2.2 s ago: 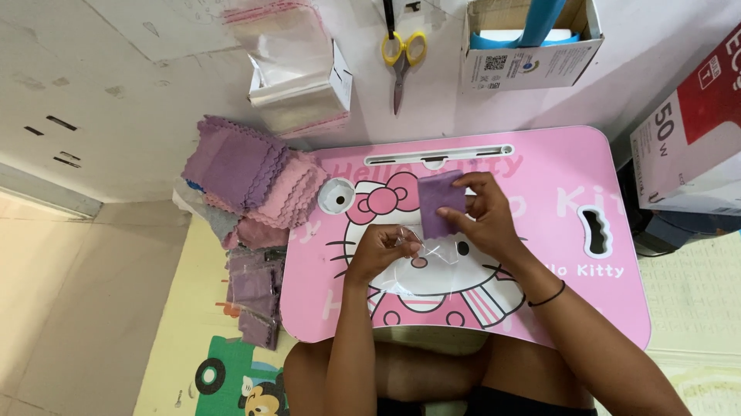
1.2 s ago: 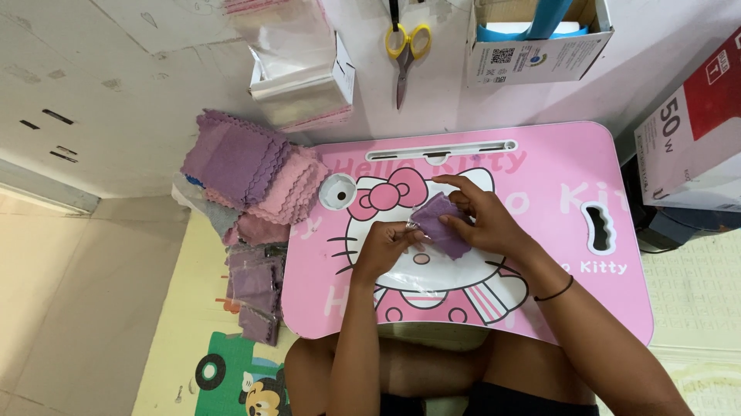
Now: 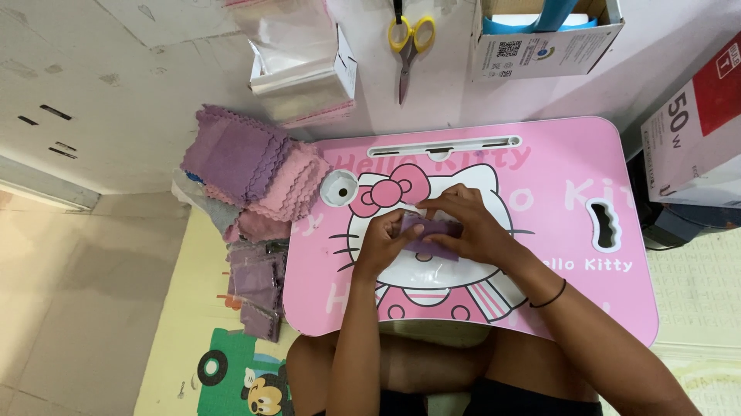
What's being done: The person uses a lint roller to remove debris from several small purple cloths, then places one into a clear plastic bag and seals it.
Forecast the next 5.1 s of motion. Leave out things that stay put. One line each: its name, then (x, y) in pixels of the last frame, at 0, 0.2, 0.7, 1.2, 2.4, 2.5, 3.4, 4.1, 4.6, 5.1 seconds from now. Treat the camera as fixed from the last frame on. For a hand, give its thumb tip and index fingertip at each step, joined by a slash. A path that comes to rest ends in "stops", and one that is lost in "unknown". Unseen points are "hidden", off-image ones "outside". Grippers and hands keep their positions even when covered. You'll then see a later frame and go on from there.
small clear plastic bag: (425, 251) (424, 251) (423, 246) (422, 235) (427, 221) (426, 221) (421, 225) stops
left hand: (421, 228)/(422, 222) (421, 227)/(422, 215) (412, 217)/(409, 204) (414, 216)/(407, 195) (396, 210)/(405, 199) (396, 210)/(405, 200) (388, 215)/(398, 203) (380, 211)/(392, 206) (391, 221)/(388, 201) (392, 222)/(386, 197)
right hand: (428, 240)/(418, 206) (428, 234)/(417, 202) (429, 231)/(416, 203) (432, 223)/(424, 195) (451, 207)/(436, 199) (450, 207)/(436, 198) (448, 203)/(438, 205) (451, 210)/(439, 208) (440, 216)/(435, 205) (440, 215)/(434, 207)

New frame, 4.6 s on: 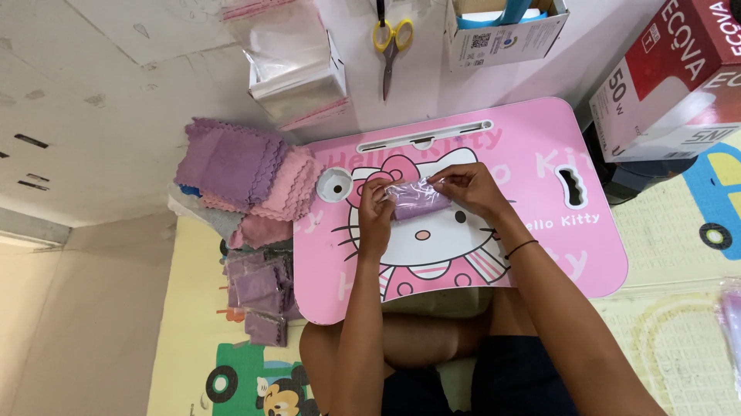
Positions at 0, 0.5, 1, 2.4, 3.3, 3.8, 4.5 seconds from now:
folded purple cloth: (419, 201) (420, 201) (420, 201) (421, 200) (425, 187) (420, 188) (346, 199)
small clear plastic bag: (418, 198) (419, 197) (419, 198) (420, 198) (425, 187) (420, 188) (346, 199)
left hand: (394, 199)/(389, 181) (395, 199)/(387, 177) (395, 198)/(387, 176) (398, 202)/(388, 177) (417, 201)/(417, 191) (409, 194)/(408, 187) (332, 211)/(333, 195)
right hand: (437, 188)/(431, 179) (437, 188)/(431, 181) (439, 189)/(433, 178) (443, 187)/(435, 171) (452, 167)/(437, 164) (443, 185)/(437, 177) (440, 178)/(430, 176)

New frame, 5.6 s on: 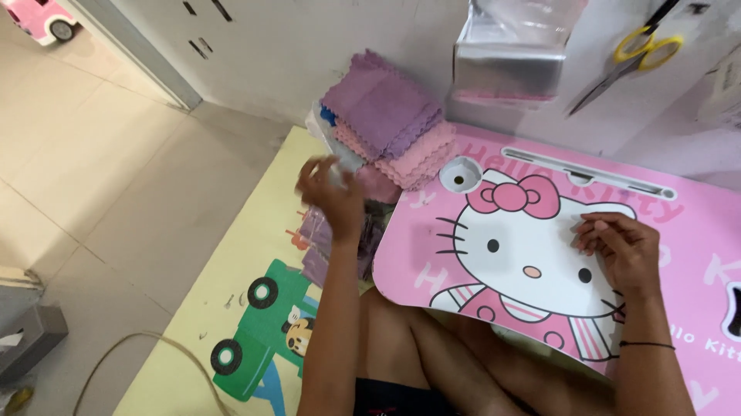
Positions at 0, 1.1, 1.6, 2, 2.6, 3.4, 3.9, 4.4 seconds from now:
purple cloth with scalloped edges: (376, 102) (386, 97) (447, 133) (559, 273) (555, 270) (562, 269) (568, 270) (586, 271)
left hand: (346, 173)/(342, 158) (398, 138)/(399, 129) (482, 166)/(488, 167) (536, 258)/(550, 244) (530, 260)/(532, 241) (546, 282)/(557, 247) (554, 286)/(563, 249) (587, 298)/(596, 254)
right hand: (598, 224)/(588, 214) (600, 226)/(590, 217) (612, 226)/(599, 217) (634, 223)/(607, 217) (626, 226)/(608, 221) (667, 224)/(637, 214) (648, 224)/(632, 217) (634, 254)/(624, 248)

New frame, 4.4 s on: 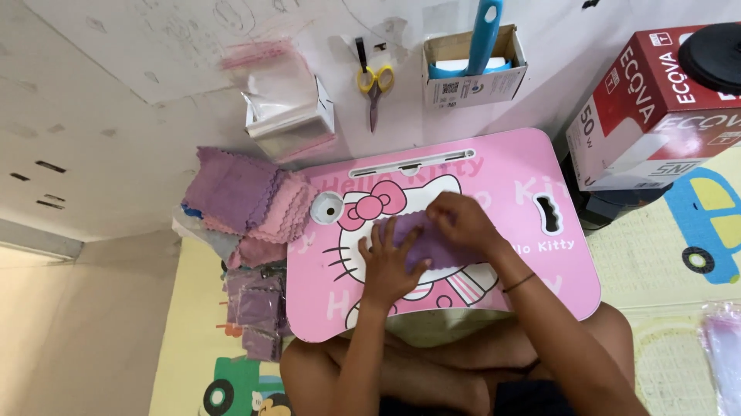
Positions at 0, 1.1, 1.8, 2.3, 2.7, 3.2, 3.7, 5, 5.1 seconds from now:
blue lint roller: (477, 61) (477, 61) (504, 35) (480, 215) (454, 227) (414, 237) (485, 223) (508, 217) (501, 225)
left hand: (430, 263)/(420, 228) (390, 245)/(382, 225) (391, 247)/(379, 228) (391, 252)/(379, 230) (377, 249)/(369, 227) (375, 253)/(370, 228) (376, 253)/(377, 234) (377, 257)/(376, 239) (380, 257)/(378, 241)
right hand: (435, 217)/(430, 216) (497, 68)/(489, 3) (556, 4)/outside (508, 187)/(533, 167) (473, 204)/(501, 189) (433, 216)/(457, 203) (512, 211)/(542, 204) (535, 205)/(540, 202) (531, 212)/(532, 208)

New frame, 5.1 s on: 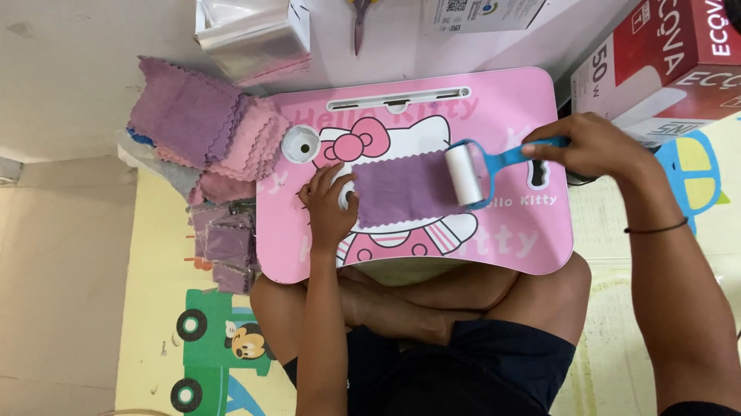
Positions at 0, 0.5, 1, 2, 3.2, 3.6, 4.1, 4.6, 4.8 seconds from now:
blue lint roller: (489, 165) (395, 211) (466, 194) (459, 138) (425, 149) (444, 202) (411, 207) (397, 181) (388, 167)
left hand: (357, 194)/(356, 177) (337, 187)/(350, 175) (373, 195)/(371, 171) (390, 185)/(384, 160) (366, 181)/(369, 158) (365, 180)/(370, 166) (354, 182)/(367, 169) (342, 182)/(357, 163) (340, 181)/(352, 162)
right hand: (527, 154)/(528, 150) (420, 206)/(418, 200) (505, 191)/(504, 186) (481, 182)/(460, 147) (446, 196)/(432, 154) (470, 240)/(455, 202) (423, 232)/(420, 204) (405, 219)/(406, 187) (401, 213)/(401, 178)

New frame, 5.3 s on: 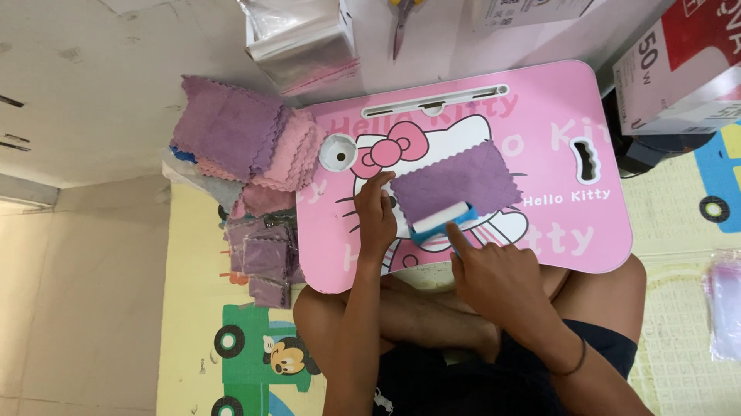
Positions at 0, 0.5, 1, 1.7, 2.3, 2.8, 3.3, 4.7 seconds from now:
blue lint roller: (446, 226) (433, 197) (420, 174) (436, 227) (420, 201) (414, 187) (445, 167) (430, 179)
left hand: (383, 192)/(396, 174) (371, 189)/(381, 172) (372, 189)/(383, 173) (372, 188)/(385, 175) (374, 186)/(383, 172) (374, 187)/(382, 173) (396, 202)/(392, 171) (387, 198)/(387, 174)
right hand: (458, 257)/(452, 228) (450, 238)/(442, 206) (437, 216)/(433, 185) (448, 261)/(442, 231) (436, 243)/(435, 211) (429, 230)/(426, 195) (465, 175)/(473, 161) (457, 186)/(446, 168)

